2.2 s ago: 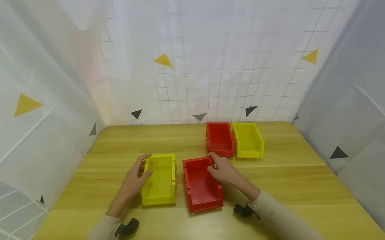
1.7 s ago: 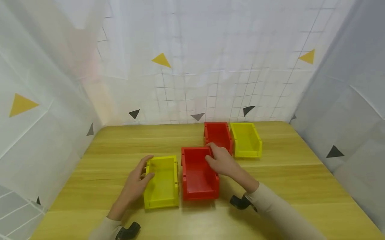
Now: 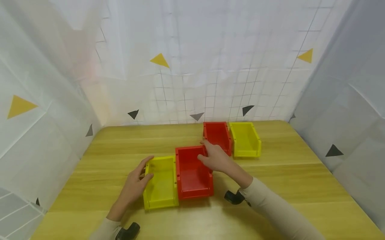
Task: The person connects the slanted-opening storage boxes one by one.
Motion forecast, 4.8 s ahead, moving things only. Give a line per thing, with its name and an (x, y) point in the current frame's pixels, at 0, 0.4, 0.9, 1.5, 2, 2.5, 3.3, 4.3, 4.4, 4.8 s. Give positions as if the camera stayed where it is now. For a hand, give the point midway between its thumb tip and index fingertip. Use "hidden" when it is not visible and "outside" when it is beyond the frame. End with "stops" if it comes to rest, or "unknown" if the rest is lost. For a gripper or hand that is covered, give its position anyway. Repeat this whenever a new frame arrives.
red storage box: (194, 172) (194, 172) (194, 172) (193, 173) (193, 174) (193, 174) (193, 176) (192, 181) stops
right hand: (202, 149) (189, 160) (179, 168) (177, 168) (177, 168) (177, 168) (177, 170) (177, 175) stops

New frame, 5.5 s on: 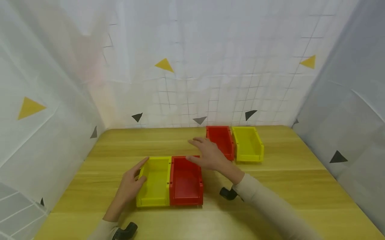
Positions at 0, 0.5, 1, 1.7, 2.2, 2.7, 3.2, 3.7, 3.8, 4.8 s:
red storage box: (220, 142) (220, 144) (220, 148) (221, 145) (225, 150) (222, 159) (221, 166) (219, 168) stops
right hand: (191, 150) (221, 128) (225, 132) (227, 128) (228, 131) (224, 138) (222, 144) (220, 145) stops

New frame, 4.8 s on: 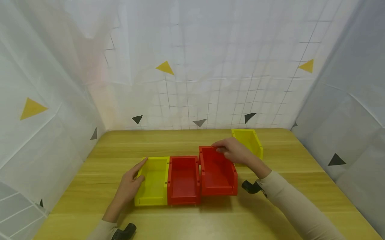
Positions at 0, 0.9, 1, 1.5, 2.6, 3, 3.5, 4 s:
right hand: (219, 149) (219, 149) (219, 149) (219, 149) (219, 151) (214, 151) (204, 164) (202, 166)

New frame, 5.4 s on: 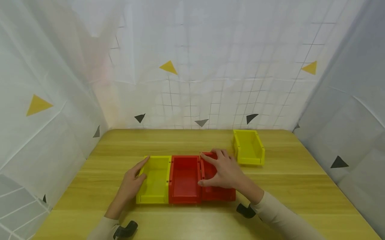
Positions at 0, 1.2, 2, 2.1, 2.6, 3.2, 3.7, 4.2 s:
yellow storage box: (155, 179) (154, 179) (151, 176) (150, 176) (149, 176) stops
red storage box: (185, 179) (185, 179) (180, 177) (180, 177) stops
red storage box: (217, 177) (217, 179) (212, 178) (211, 177) (208, 177) stops
left hand: (151, 165) (151, 165) (153, 158) (152, 158) (149, 158) (147, 158) unknown
right hand: (203, 169) (203, 172) (199, 170) (199, 169) (231, 138) (252, 132) (242, 134) (251, 134)

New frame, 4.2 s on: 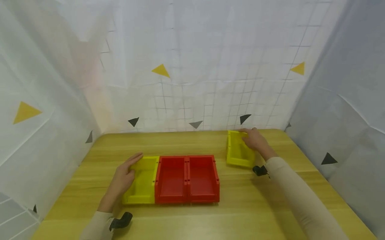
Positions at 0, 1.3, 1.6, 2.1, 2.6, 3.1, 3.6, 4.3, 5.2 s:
yellow storage box: (141, 180) (141, 179) (142, 176) (145, 173) stops
red storage box: (171, 179) (171, 177) (172, 174) (174, 172) stops
red storage box: (203, 179) (203, 176) (203, 173) stops
yellow storage box: (241, 149) (238, 152) (238, 154) (235, 157) (234, 160) stops
right hand: (245, 134) (242, 133) (241, 134) (237, 137) (236, 140) (235, 140) (235, 140) (234, 141) (233, 143)

